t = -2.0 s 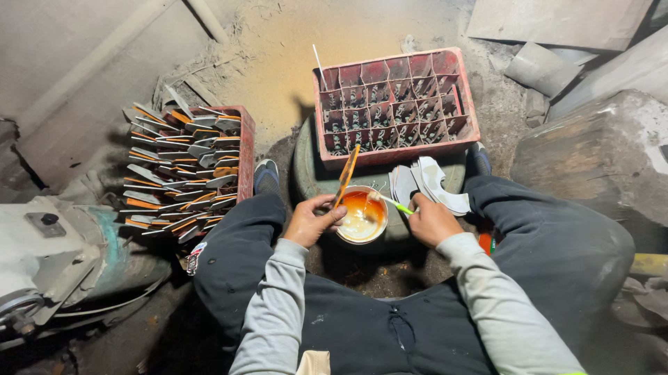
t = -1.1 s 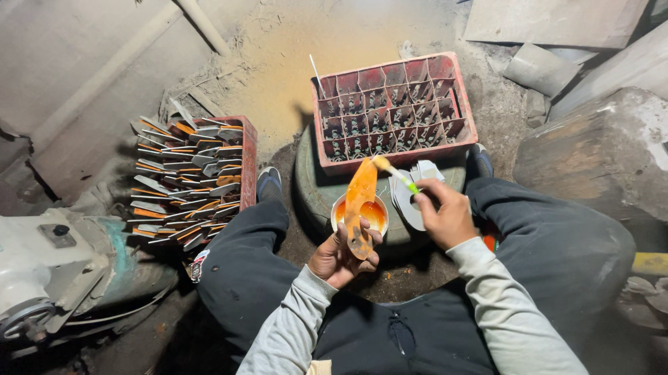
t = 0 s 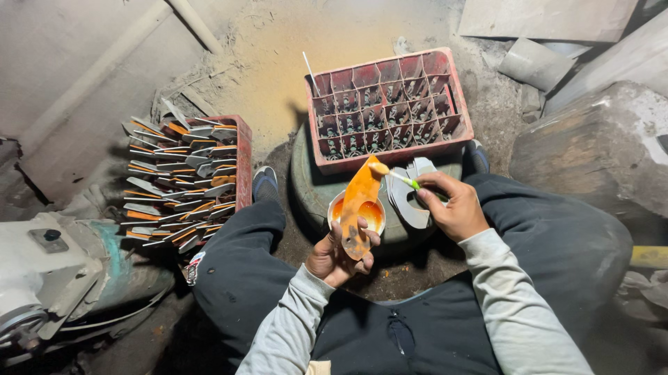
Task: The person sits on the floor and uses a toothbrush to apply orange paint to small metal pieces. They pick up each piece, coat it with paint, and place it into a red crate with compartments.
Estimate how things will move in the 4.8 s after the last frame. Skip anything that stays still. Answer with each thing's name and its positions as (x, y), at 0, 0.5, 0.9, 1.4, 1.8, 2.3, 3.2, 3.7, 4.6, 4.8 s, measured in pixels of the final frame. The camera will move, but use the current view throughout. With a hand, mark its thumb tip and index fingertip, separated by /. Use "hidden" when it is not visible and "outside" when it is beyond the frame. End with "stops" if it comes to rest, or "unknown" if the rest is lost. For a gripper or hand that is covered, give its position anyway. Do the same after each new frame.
green and white toothbrush: (402, 179) (395, 207) (379, 213) (385, 207) (392, 200) (429, 175) (371, 218) (367, 225) (404, 248) (404, 247)
orange curved metal piece: (359, 205) (353, 204) (358, 204) (362, 207) (366, 207) (341, 195) (343, 191) (346, 196) (388, 267) (390, 270)
left hand: (330, 224)/(361, 226) (329, 220)/(359, 220) (332, 220)/(363, 222) (337, 221)/(367, 225) (341, 224)/(370, 228) (340, 228)/(358, 215) (350, 227)/(360, 206) (341, 221)/(358, 204) (344, 280)/(385, 240) (347, 280)/(378, 256)
right hand: (422, 192)/(419, 183) (418, 213)/(412, 204) (402, 221)/(397, 212) (407, 216)/(401, 208) (416, 209)/(412, 201) (402, 204)/(406, 185) (376, 244)/(379, 215) (368, 247)/(367, 215) (432, 282)/(407, 258) (431, 279)/(398, 248)

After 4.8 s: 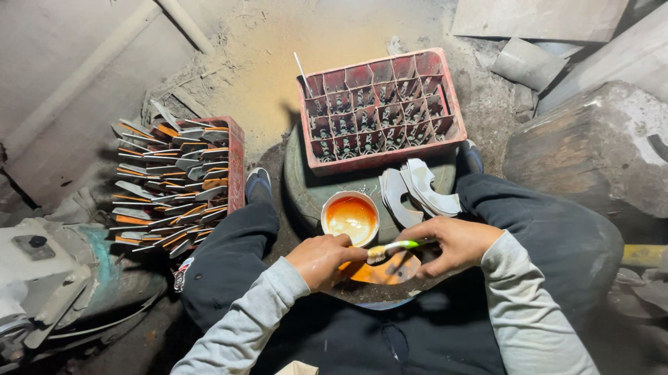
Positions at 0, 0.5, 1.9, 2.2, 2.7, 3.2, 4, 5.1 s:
green and white toothbrush: (397, 246) (368, 216) (381, 194) (387, 194) (395, 184) (388, 191) (374, 211) (394, 197)
orange curved metal piece: (383, 270) (323, 195) (344, 201) (347, 201) (357, 204) (356, 206) (352, 200) (361, 210)
left hand: (340, 280)/(372, 255) (307, 226)/(308, 200) (328, 230)/(331, 206) (329, 232)/(333, 208) (330, 232)/(339, 209) (330, 232)/(338, 208) (330, 230)/(336, 207) (331, 225)/(345, 210)
right hand: (424, 277)/(390, 247) (392, 227)/(389, 213) (401, 207)/(398, 198) (408, 202)/(403, 193) (416, 194)/(412, 185) (411, 201)/(406, 191) (400, 216)/(393, 206) (413, 200)/(411, 191)

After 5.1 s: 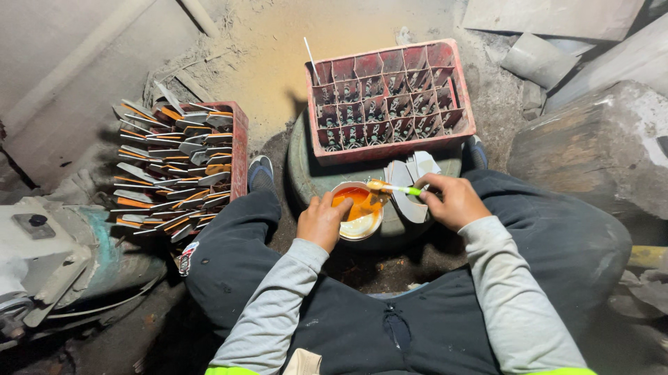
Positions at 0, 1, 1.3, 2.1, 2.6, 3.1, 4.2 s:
green and white toothbrush: (401, 189) (385, 190) (388, 190) (363, 246) (398, 90) (335, 40) (391, 104)
orange curved metal piece: (366, 201) (359, 192) (362, 196) (354, 242) (358, 80) (309, 39) (311, 60)
left hand: (336, 215)/(350, 200) (335, 221)/(342, 197) (334, 219)/(345, 197) (344, 250)/(358, 222) (320, 222)/(308, 187) (345, 238)/(345, 207) (336, 206)/(328, 185)
right hand: (420, 193)/(418, 184) (408, 198)/(402, 189) (414, 191)/(411, 182) (379, 249)/(370, 233) (369, 120)/(366, 111) (320, 69)/(320, 63) (385, 130)/(390, 115)

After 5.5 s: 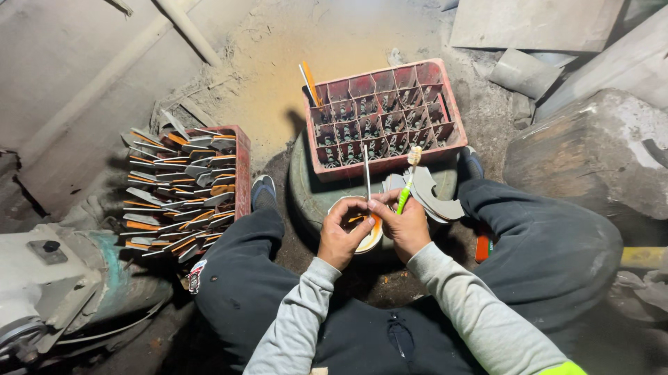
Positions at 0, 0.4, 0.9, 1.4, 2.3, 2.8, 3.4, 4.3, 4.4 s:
green and white toothbrush: (408, 183) (374, 212) (378, 219) (380, 191) (368, 199) (377, 199) (368, 205) (397, 180) (366, 199)
white curved metal piece: (367, 179) (297, 186) (305, 192) (332, 196) (331, 191) (336, 194) (331, 191) (344, 193) (345, 195)
left hand: (371, 222)/(364, 209) (283, 198)/(285, 189) (284, 192)/(289, 189) (311, 200)/(313, 193) (309, 200)/(312, 192) (314, 200)/(316, 195) (309, 201)/(313, 196) (319, 201)/(319, 196) (323, 202)/(323, 196)
right hand: (372, 203)/(377, 199) (386, 224)/(391, 215) (395, 227)/(396, 221) (390, 212)/(391, 203) (390, 212)/(389, 203) (401, 205)/(399, 197) (385, 220)/(385, 210) (404, 199)/(404, 189) (389, 211)/(388, 201)

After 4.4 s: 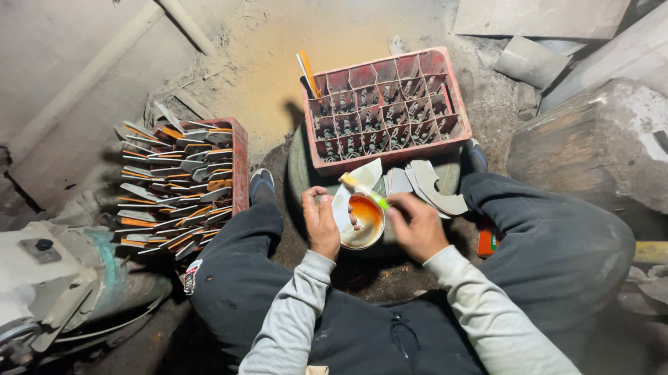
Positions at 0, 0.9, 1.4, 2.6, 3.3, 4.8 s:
green and white toothbrush: (369, 194) (393, 183) (372, 204) (409, 181) (426, 180) (380, 229)
white curved metal piece: (348, 190) (342, 193) (338, 191) (354, 182) (395, 223) (350, 192)
left hand: (326, 196)/(325, 190) (316, 196)/(317, 190) (316, 193)/(316, 188) (333, 191)/(321, 169) (353, 245)/(371, 222) (331, 224)/(333, 198)
right hand: (393, 206)/(392, 195) (407, 197)/(408, 190) (402, 215)/(395, 201) (393, 206)/(394, 216) (425, 204)/(424, 200) (402, 231)/(395, 226)

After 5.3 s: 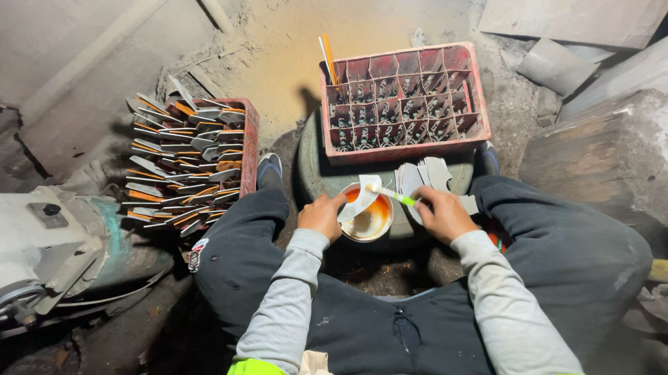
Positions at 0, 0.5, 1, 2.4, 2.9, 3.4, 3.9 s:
green and white toothbrush: (395, 196) (393, 200) (399, 188) (414, 175) (414, 179) (425, 169) (404, 181)
white curved metal piece: (362, 198) (361, 192) (361, 189) (382, 194) (383, 195) (376, 188) (370, 187)
left hand: (335, 221)/(345, 199) (337, 218)/(344, 196) (339, 219)/(343, 195) (344, 216)/(357, 199) stops
right hand: (417, 203)/(417, 196) (418, 206)/(414, 198) (417, 203)/(415, 194) (434, 187)/(433, 180) (439, 189)/(437, 182) (442, 183)/(442, 176) (423, 195)/(420, 185)

